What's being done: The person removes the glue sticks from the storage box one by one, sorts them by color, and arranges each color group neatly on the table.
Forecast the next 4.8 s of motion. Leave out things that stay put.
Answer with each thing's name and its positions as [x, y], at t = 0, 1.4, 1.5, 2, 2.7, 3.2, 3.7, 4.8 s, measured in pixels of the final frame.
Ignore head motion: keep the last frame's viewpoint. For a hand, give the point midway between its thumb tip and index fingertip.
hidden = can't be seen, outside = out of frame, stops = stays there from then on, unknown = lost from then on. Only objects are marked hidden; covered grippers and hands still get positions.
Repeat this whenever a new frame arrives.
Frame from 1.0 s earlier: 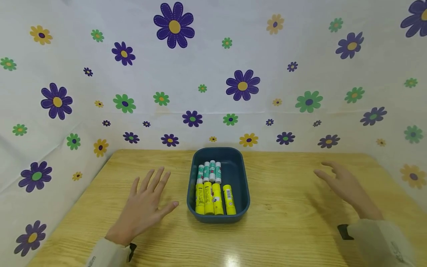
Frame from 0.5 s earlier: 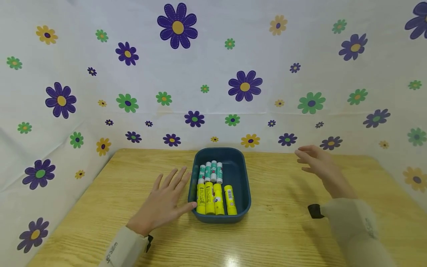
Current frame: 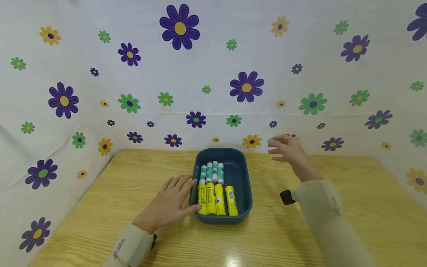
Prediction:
green and white glue stick: [221, 174] [221, 174] [221, 174] [221, 174] [220, 173] [220, 174] [222, 163] [250, 158]
right hand: [268, 140] [225, 155] [225, 155] [221, 162] [219, 168] [219, 169] [223, 159] [249, 152]

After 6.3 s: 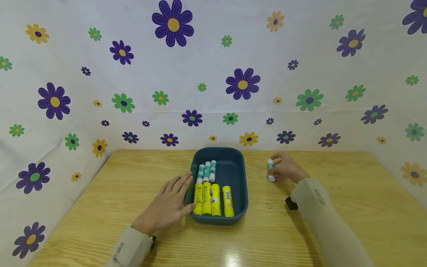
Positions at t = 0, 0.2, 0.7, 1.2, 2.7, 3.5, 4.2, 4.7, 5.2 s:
green and white glue stick: [213, 171] [213, 171] [213, 171] [213, 171] [213, 171] [213, 171] [212, 171] [211, 171] [214, 161]
right hand: [269, 165] [269, 167] [269, 166] [272, 154] [221, 148] [216, 157] [214, 161] [209, 165] [213, 156]

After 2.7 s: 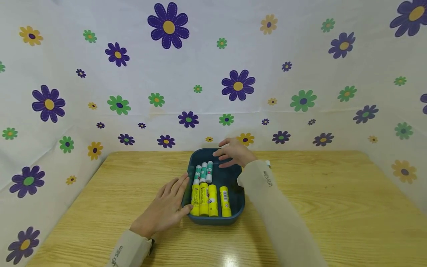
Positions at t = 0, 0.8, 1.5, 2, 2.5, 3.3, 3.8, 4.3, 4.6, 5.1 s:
green and white glue stick: [209, 172] [209, 172] [209, 172] [207, 171] [211, 162] [226, 152] [237, 151] [252, 152] [261, 153] [274, 157]
right hand: [217, 149] [213, 158] [210, 162] [206, 166] [209, 156] [225, 147] [236, 145] [251, 146] [259, 147] [271, 150]

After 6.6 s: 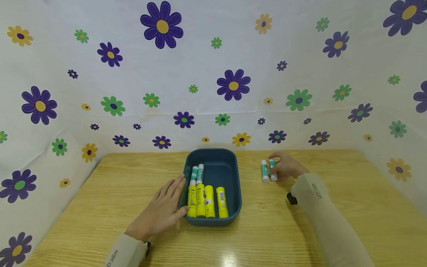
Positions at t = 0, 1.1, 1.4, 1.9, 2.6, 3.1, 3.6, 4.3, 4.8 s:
right hand: [268, 165] [269, 149] [261, 144] [241, 141] [216, 148] [207, 156] [204, 161] [200, 166] [199, 168]

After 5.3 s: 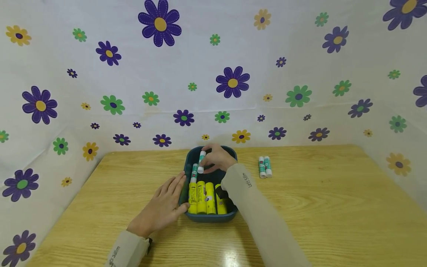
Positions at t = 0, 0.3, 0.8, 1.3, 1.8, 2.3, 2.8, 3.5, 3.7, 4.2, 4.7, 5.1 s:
green and white glue stick: [202, 162] [208, 155] [218, 149] [232, 148] [245, 149] [258, 150] [270, 154] [275, 165] [275, 166] [271, 166] stops
right hand: [202, 156] [208, 149] [218, 144] [231, 143] [245, 143] [257, 145] [268, 149] [274, 160] [272, 161] [274, 156] [265, 141] [247, 139]

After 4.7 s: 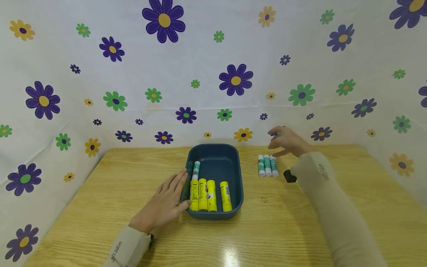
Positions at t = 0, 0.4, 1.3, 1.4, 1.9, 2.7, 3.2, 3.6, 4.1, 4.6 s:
green and white glue stick: [195, 171] [195, 171] [195, 171] [195, 171] [195, 171] [195, 170] [195, 171] [195, 169] [200, 159] [212, 149]
right hand: [268, 140] [249, 137] [215, 150] [212, 152] [203, 159] [199, 163] [198, 163] [195, 163] [200, 154] [213, 144]

